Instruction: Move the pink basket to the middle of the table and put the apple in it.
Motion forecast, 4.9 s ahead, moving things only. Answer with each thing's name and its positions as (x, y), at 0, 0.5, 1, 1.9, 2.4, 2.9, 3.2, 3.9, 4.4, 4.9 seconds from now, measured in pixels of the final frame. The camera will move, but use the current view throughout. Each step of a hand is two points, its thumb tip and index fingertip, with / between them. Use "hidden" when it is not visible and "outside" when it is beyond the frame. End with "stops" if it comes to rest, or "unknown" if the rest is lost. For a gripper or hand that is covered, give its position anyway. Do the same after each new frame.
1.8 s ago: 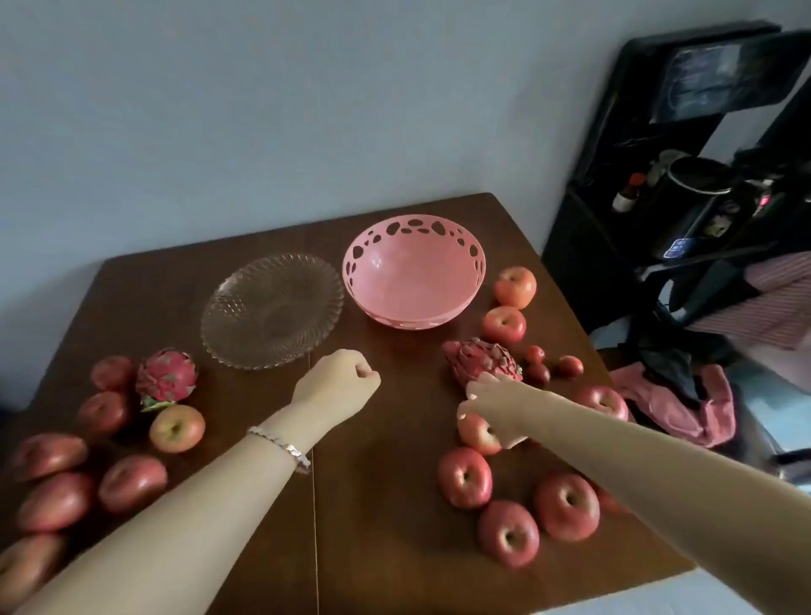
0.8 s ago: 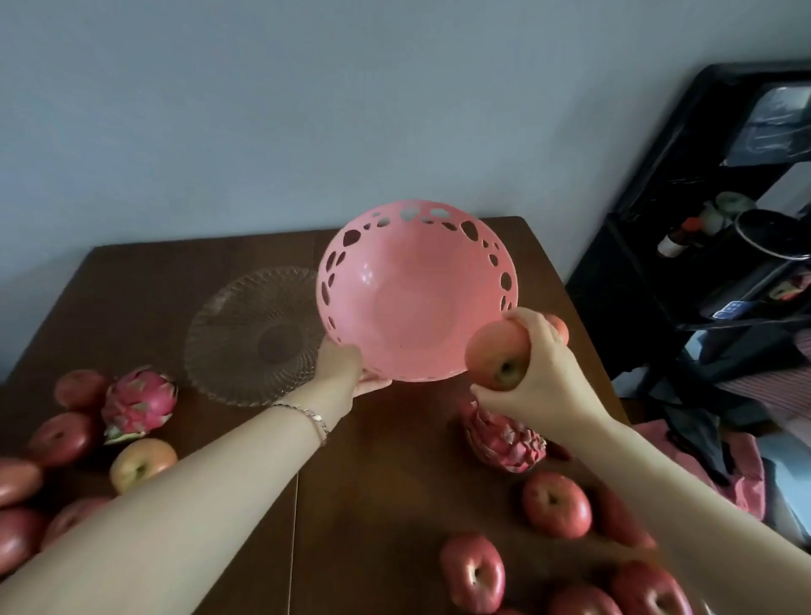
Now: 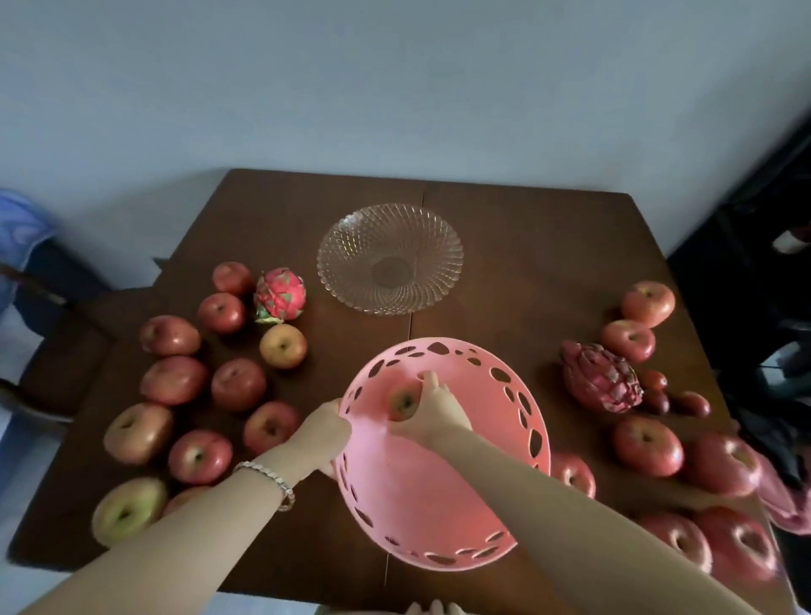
yellow-red apple: (404, 401) (417, 422) (433, 411) (425, 413) stops
red apple: (570, 477) (570, 477) (568, 456) (473, 416) (481, 422) stops
red apple: (598, 553) (598, 553) (598, 553) (598, 553) (587, 550) (522, 457) (452, 471) (420, 475) stops
red apple: (672, 541) (672, 541) (672, 541) (672, 541) (672, 541) (672, 541) (672, 541) (631, 528) (465, 468) (469, 481)
left hand: (341, 425)/(368, 420) (409, 439)/(427, 389) (426, 434)/(431, 376) (428, 429)/(473, 392) (431, 430)/(476, 394) (521, 512)/(532, 398) (463, 505)/(463, 428) (417, 498)/(425, 438) (413, 498)/(423, 441) (420, 489)/(419, 431)
right hand: (388, 427)/(418, 377) (537, 390)/(530, 353) (551, 491)/(561, 430) (470, 437)/(474, 377) (590, 581)/(549, 498) (486, 436)/(501, 440) (478, 473)/(482, 442) (639, 571)/(615, 487) (442, 484)/(486, 417) (502, 450)/(508, 428)

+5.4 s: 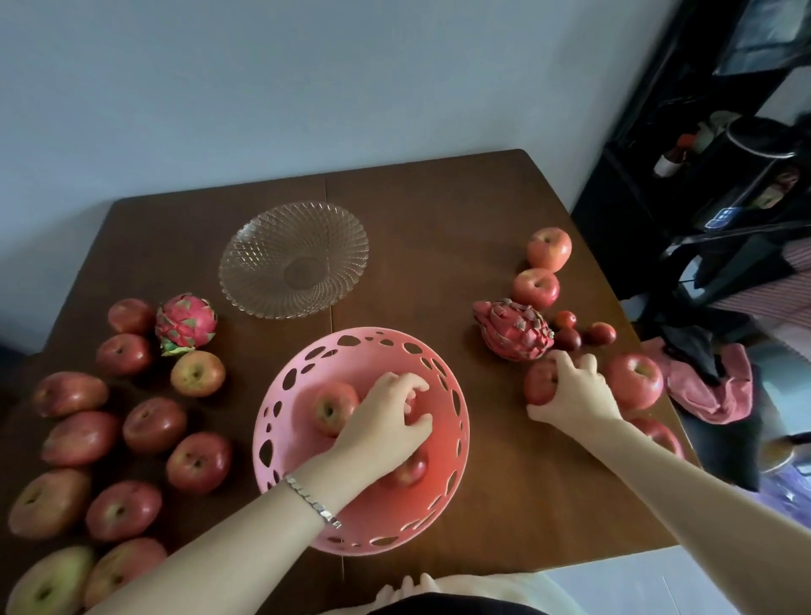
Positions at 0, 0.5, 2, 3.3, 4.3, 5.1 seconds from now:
red apple: (545, 380) (386, 365) (357, 358) (350, 355) stops
red apple: (632, 380) (632, 380) (436, 364) (415, 360) stops
red apple: (656, 437) (656, 437) (656, 437) (656, 437) (447, 407) (436, 428)
left hand: (431, 409)/(434, 383) (421, 386)/(393, 349) (378, 371)/(345, 339) (430, 374)/(413, 329) (419, 388)/(414, 327) (443, 420)/(431, 338)
right hand: (528, 412)/(548, 355) (392, 414)/(387, 332) (409, 397)/(429, 335) (421, 419)/(426, 324) (425, 440)/(448, 369) (454, 404)/(457, 346)

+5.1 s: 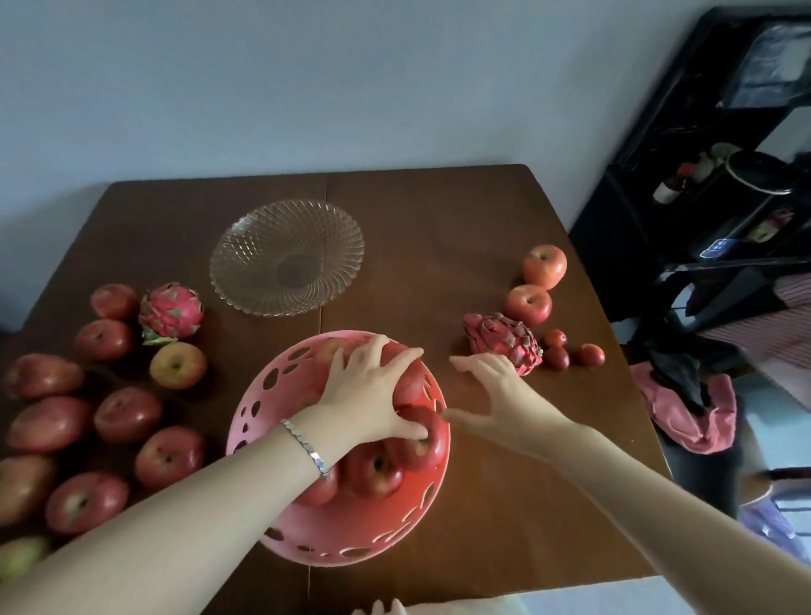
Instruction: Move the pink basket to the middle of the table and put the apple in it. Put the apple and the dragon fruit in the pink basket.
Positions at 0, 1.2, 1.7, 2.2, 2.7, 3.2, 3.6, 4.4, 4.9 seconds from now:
red apple: (527, 304) (480, 276) (451, 283) (326, 411) (315, 474) (319, 514) (308, 517) stops
orange-red apple: (544, 266) (544, 266) (523, 256) (399, 402) (366, 490) (373, 507) stops
red apple: (170, 458) (170, 458) (170, 458) (170, 458) (170, 458) (170, 458) (170, 458) (251, 412) (275, 461)
left hand: (426, 430)/(420, 346) (492, 298)/(484, 245) (483, 303)/(449, 259) (343, 446)/(328, 378) (320, 521)/(326, 441) (334, 513)/(347, 472) (285, 492)/(299, 451) (267, 443)/(266, 371) (262, 490)/(302, 416)
right hand: (439, 415)/(446, 355) (513, 240)/(516, 227) (505, 270)/(521, 235) (377, 449)/(373, 366) (348, 525)/(352, 459) (329, 502)/(365, 469) (287, 508)/(295, 471) (286, 512)/(297, 478) (271, 496)/(302, 445)

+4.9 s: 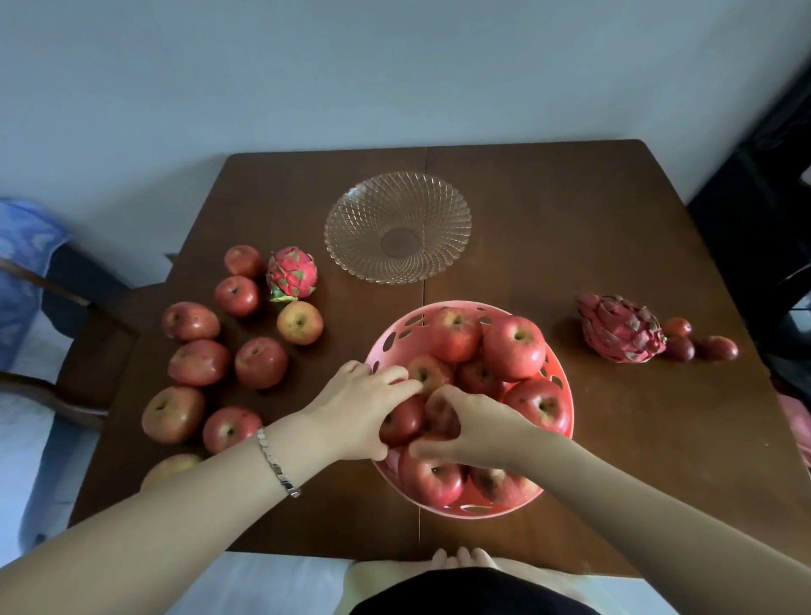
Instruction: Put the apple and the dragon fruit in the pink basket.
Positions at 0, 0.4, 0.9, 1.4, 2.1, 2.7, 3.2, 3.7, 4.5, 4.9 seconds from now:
red apple: (454, 335) (454, 335) (454, 335) (454, 335) (454, 335) (438, 330) (439, 337) (452, 334) (460, 330) (460, 330)
red apple: (261, 361) (261, 361) (261, 361) (269, 357) (414, 352) (411, 353) (417, 357) (424, 359) stops
dark red dragon fruit: (621, 328) (621, 328) (621, 328) (621, 328) (621, 328) (621, 328) (621, 328) (621, 328) (607, 322) (601, 279)
left hand: (388, 442)/(422, 379) (390, 424)/(407, 373) (384, 450)/(402, 380) (298, 371)/(270, 330) (407, 388)/(425, 322) (428, 368)/(409, 330) (420, 375)/(409, 339) (436, 372)/(428, 320) (438, 361)/(459, 308) (432, 360)/(446, 315)
right hand: (406, 447)/(423, 406) (387, 407)/(403, 381) (388, 395)/(403, 405) (379, 410)/(401, 386) (378, 413)/(418, 383) (436, 345)/(440, 308) (440, 366)/(444, 317) (443, 361)/(454, 299) (584, 346)/(602, 297) (570, 298)/(606, 244)

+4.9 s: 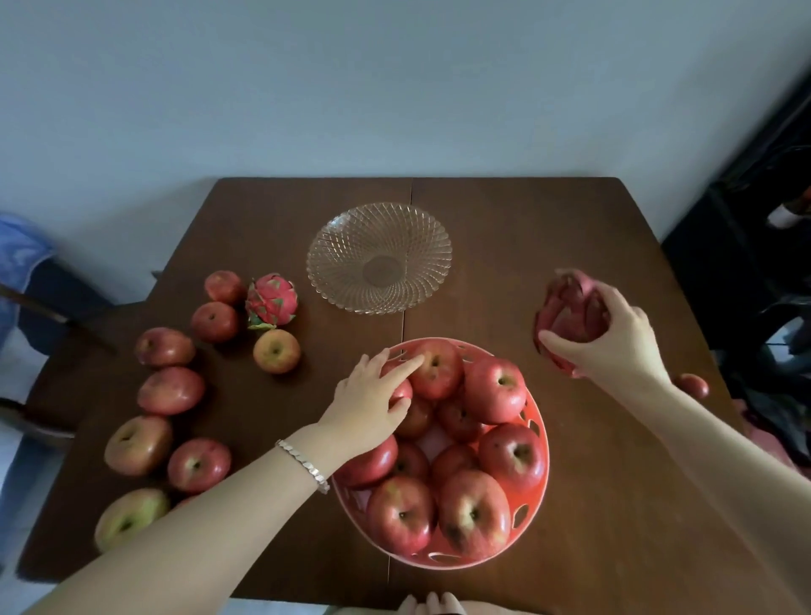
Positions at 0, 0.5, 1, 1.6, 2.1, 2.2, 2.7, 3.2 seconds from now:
red apple: (398, 392) hidden hidden (437, 355) stops
dark red dragon fruit: (573, 320) (424, 422) (440, 436) stops
small dark red plum: (650, 386) (650, 386) (653, 386) (656, 386) (627, 373) (617, 350) (436, 364) (408, 373)
small red plum: (692, 385) (692, 385) (692, 385) (684, 386) (693, 385) (678, 378) (511, 386) (458, 384)
left hand: (406, 395)/(421, 350) (398, 374)/(408, 359) (525, 350)/(514, 347) (648, 384)/(667, 358) (660, 371)/(633, 366) (664, 344)/(639, 353) (484, 349)/(461, 378) (440, 364)/(428, 395)
right hand: (541, 339)/(577, 286) (399, 459)/(412, 377) (586, 385)/(584, 369) (675, 383)/(673, 377) (684, 363)/(676, 377) (670, 353)/(667, 378) (494, 393)/(489, 364) (481, 387)/(455, 339)

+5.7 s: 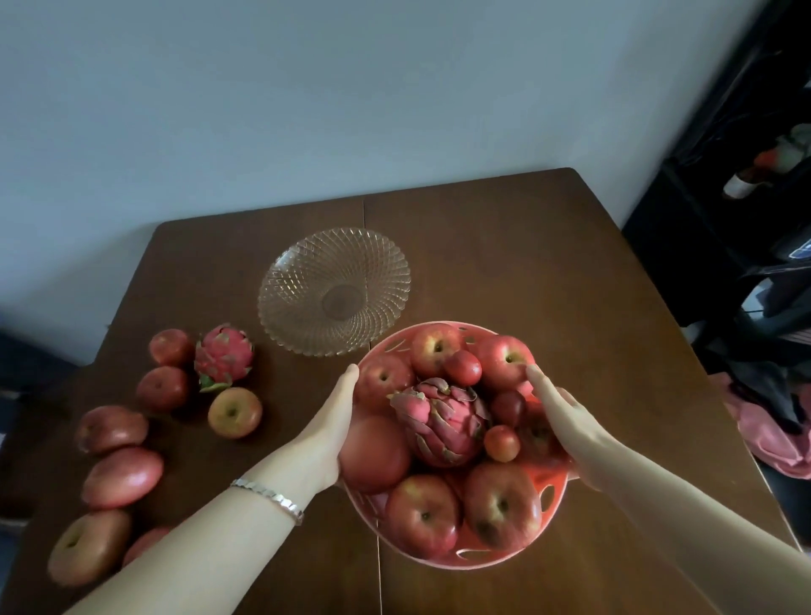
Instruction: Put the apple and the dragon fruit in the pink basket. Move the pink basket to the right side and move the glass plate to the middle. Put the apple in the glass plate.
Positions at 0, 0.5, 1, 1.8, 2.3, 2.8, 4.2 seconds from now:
pink basket: (454, 444) (500, 271) (498, 257) (503, 250) stops
glass plate: (335, 290) (335, 290) (335, 290) (345, 321) (371, 443) (369, 456) (348, 462)
red apple: (147, 544) (147, 544) (147, 544) (147, 544) (147, 544) (147, 544) (197, 496)
large red-yellow apple: outside outside outside outside outside outside (331, 459)
right hand: (524, 360)/(526, 388) (557, 189)/(556, 236) (556, 202)/(557, 238) (453, 350)/(451, 357) (456, 461)/(455, 409) (424, 477)/(438, 411) (318, 466)/(354, 432)

